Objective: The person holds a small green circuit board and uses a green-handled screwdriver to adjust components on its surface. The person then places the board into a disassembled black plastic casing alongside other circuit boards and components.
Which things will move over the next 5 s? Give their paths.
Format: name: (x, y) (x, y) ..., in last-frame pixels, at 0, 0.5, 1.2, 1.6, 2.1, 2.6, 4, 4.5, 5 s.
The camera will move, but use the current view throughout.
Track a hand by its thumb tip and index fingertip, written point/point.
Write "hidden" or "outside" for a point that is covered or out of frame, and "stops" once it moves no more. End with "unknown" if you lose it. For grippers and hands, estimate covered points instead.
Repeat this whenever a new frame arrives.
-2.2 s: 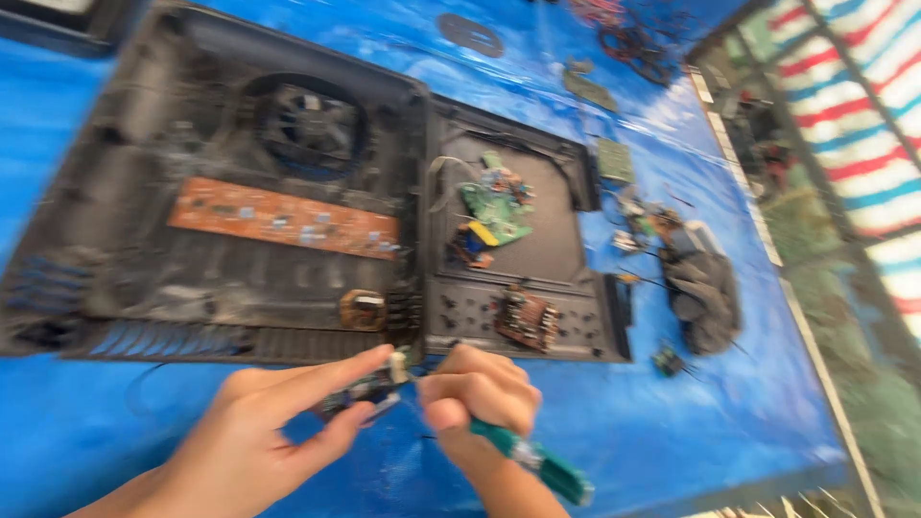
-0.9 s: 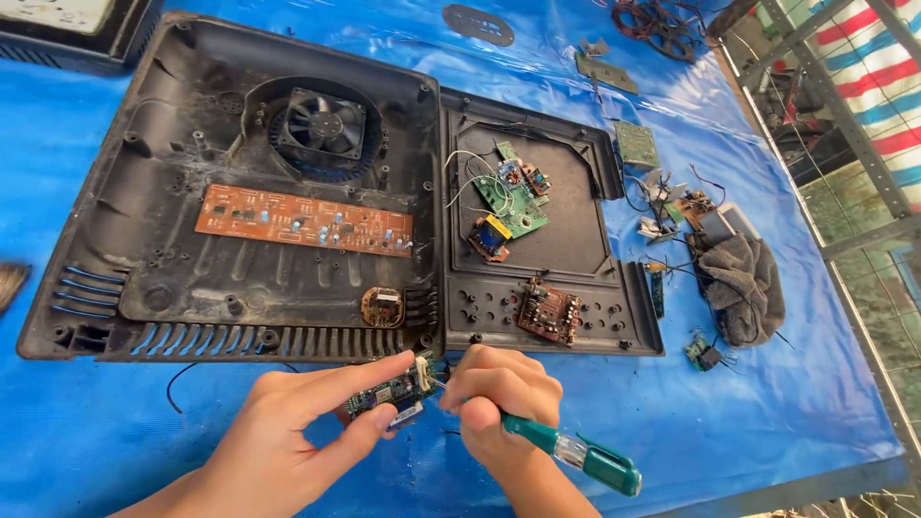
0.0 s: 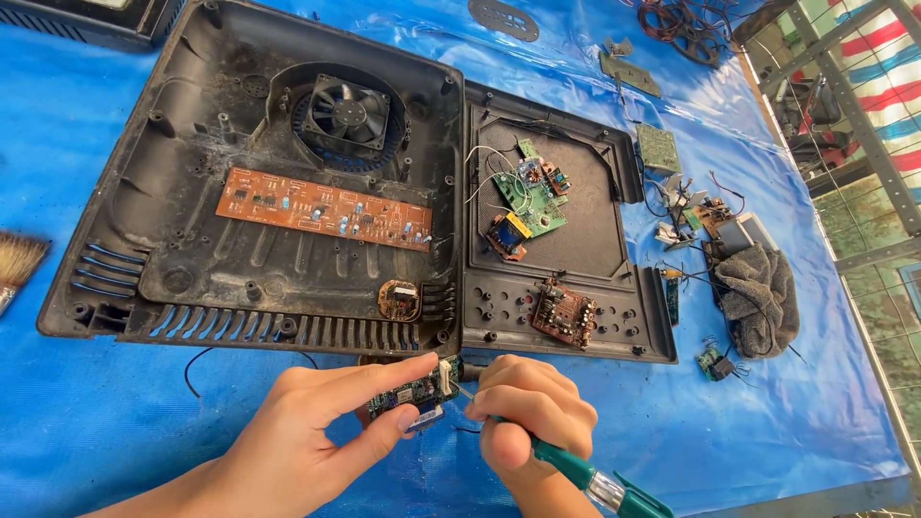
green-handled screwdriver: (571, 468) (570, 453) (552, 459) (541, 430) (542, 354) (566, 415) (541, 432) (543, 359) (530, 393)
left hand: (408, 417)/(430, 359) (410, 417)/(430, 359) (410, 412)/(433, 361) (409, 402)/(437, 374) (408, 397)/(435, 380) (431, 447)/(434, 375) (424, 413)/(436, 363) (429, 423)/(448, 382) (428, 423)/(446, 386)
right hand: (504, 438)/(473, 404) (502, 426)/(474, 401) (478, 429)/(468, 405) (473, 403)/(469, 407) (498, 345)/(471, 386) (511, 401)/(480, 402) (473, 406)/(467, 400) (491, 350)/(471, 384) (468, 385)/(470, 395)

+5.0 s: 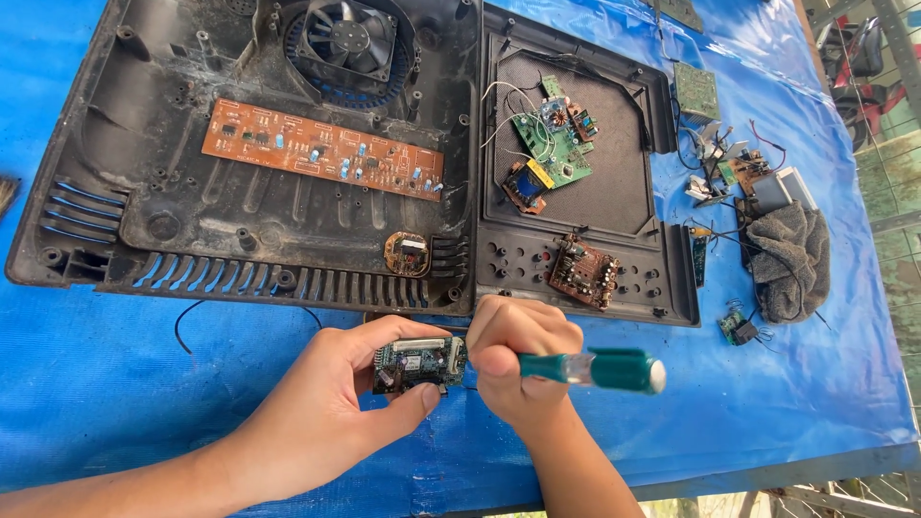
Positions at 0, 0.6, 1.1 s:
green-handled screwdriver: (558, 368) (587, 347) (583, 385)
right hand: (491, 361)/(488, 365) (544, 322)/(493, 353) (534, 364)/(488, 365)

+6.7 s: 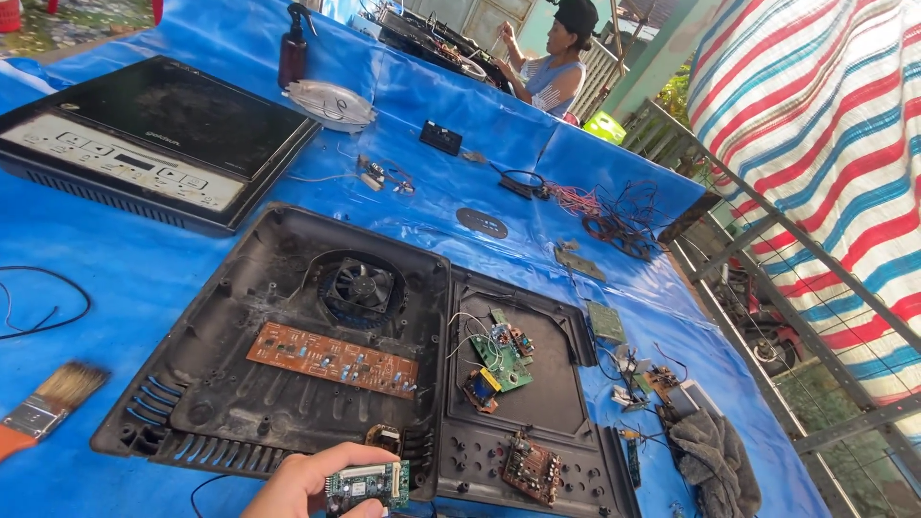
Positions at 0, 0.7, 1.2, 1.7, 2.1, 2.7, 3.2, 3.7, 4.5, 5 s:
small green circuit board with white connectors: (367, 486) (371, 487) (370, 482) (372, 491) (365, 468) (336, 425) (336, 429) (337, 429) (345, 446) (504, 382)
green-handled screwdriver: hidden hidden hidden (561, 508) (469, 476) (465, 489) (427, 517) (429, 501) (432, 467) (505, 452)
left hand: (381, 501)/(399, 453) (383, 493)/(401, 452) (383, 492)/(403, 450) (389, 507)/(408, 459) (372, 483)/(390, 427) (344, 448)/(350, 384) (344, 451)/(351, 386) (343, 453)/(354, 386) (346, 457)/(371, 414) (354, 473)/(352, 379)

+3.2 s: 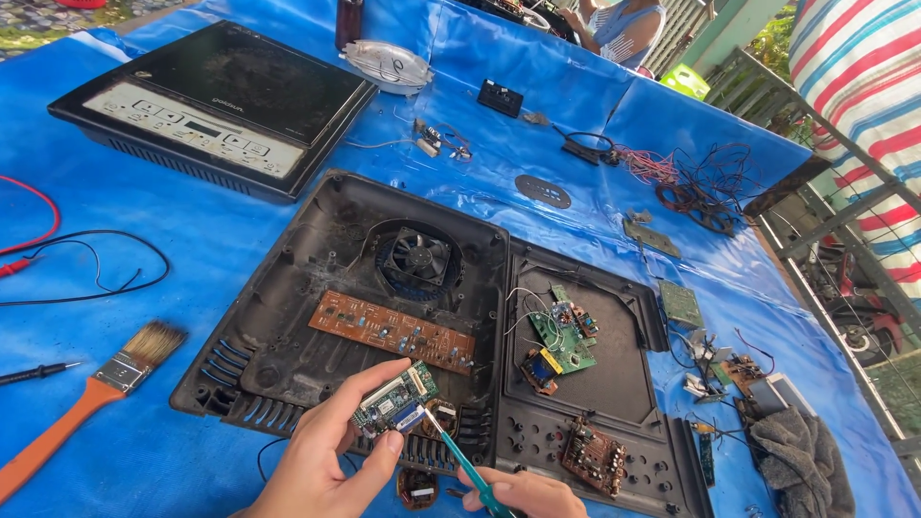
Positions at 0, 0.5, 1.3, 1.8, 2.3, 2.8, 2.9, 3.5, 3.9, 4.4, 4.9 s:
small green circuit board with white connectors: (394, 401) (395, 402) (405, 423) (574, 364) (575, 460) (489, 462) (446, 430) (382, 377) (394, 394) (433, 478) (441, 481)
green-handled screwdriver: (484, 491) (487, 477) (493, 450) (579, 443) (549, 450) (521, 457) (505, 455) (480, 498) outside outside outside
left hand: (404, 426)/(409, 358) (402, 427)/(412, 358) (406, 434)/(431, 392) (414, 451)/(412, 354) (412, 462)/(408, 368) (428, 484)/(408, 365) (432, 490)/(413, 368) (387, 396)/(392, 370) (404, 407)/(411, 388) (436, 490)/(443, 447) (433, 507)/(446, 449)

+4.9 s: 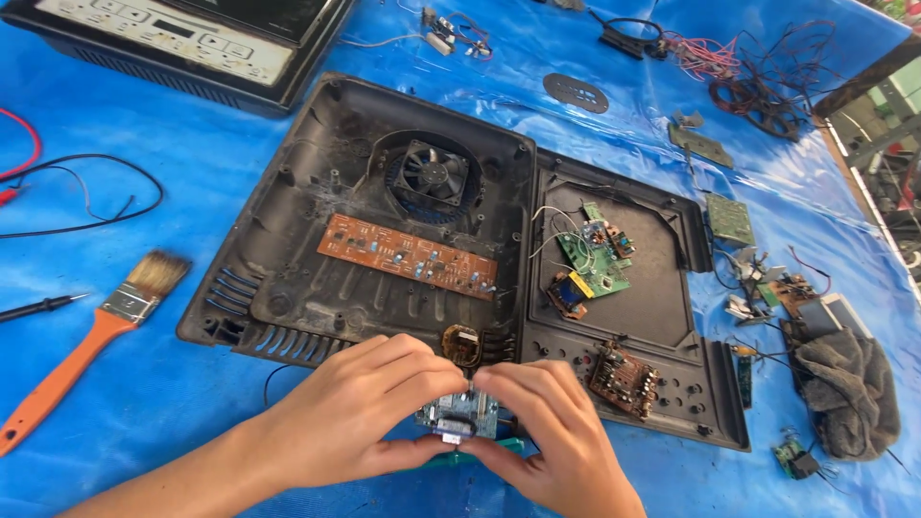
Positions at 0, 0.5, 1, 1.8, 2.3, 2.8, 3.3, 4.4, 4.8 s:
small green circuit board with white connectors: (459, 413) (342, 287) (343, 314) (340, 322) (325, 279) (323, 287) (324, 288) (341, 289) (343, 289)
left hand: (451, 439)/(464, 382) (328, 312)/(329, 288) (338, 349)/(331, 328) (333, 355)/(323, 339) (313, 315)/(315, 294) (305, 317)/(313, 273) (314, 314)/(315, 270) (330, 311)/(328, 295) (330, 314)/(330, 292)
right hand: (463, 446)/(484, 375) (476, 421)/(500, 344) (480, 419)/(505, 341) (482, 403)/(502, 334) stops

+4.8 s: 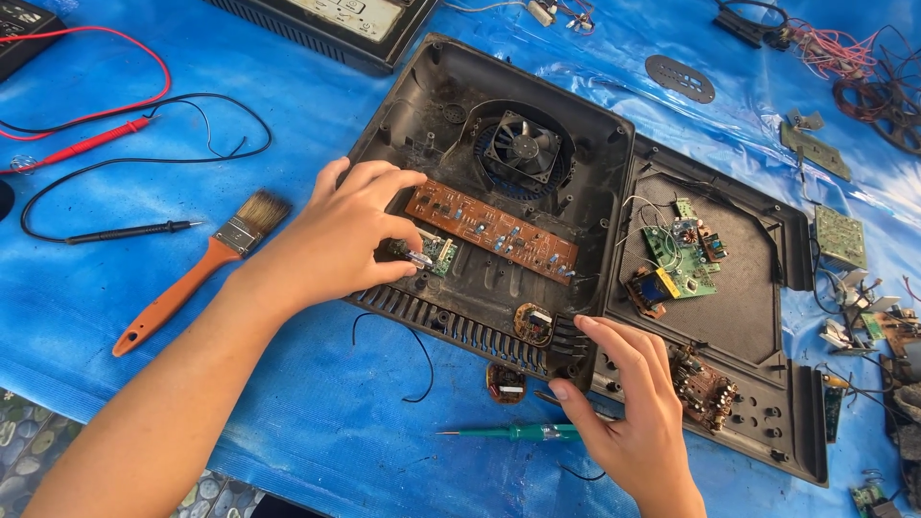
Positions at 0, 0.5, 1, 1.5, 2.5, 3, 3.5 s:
larger green circuit board: (679, 263) (679, 263) (679, 263) (679, 263) (765, 238) (733, 271) (562, 347)
left hand: (411, 276)/(413, 254) (404, 273)/(433, 191) (403, 239)/(425, 188) (422, 253)/(438, 210) (417, 238)/(433, 190) (447, 253)/(457, 192) (500, 339)/(535, 293)
right hand: (557, 382)/(584, 321) (757, 384)/(763, 360) (760, 331)/(763, 319) (726, 331)/(732, 305) (745, 292)/(824, 239) (715, 340)/(884, 335) (581, 411)/(683, 378)

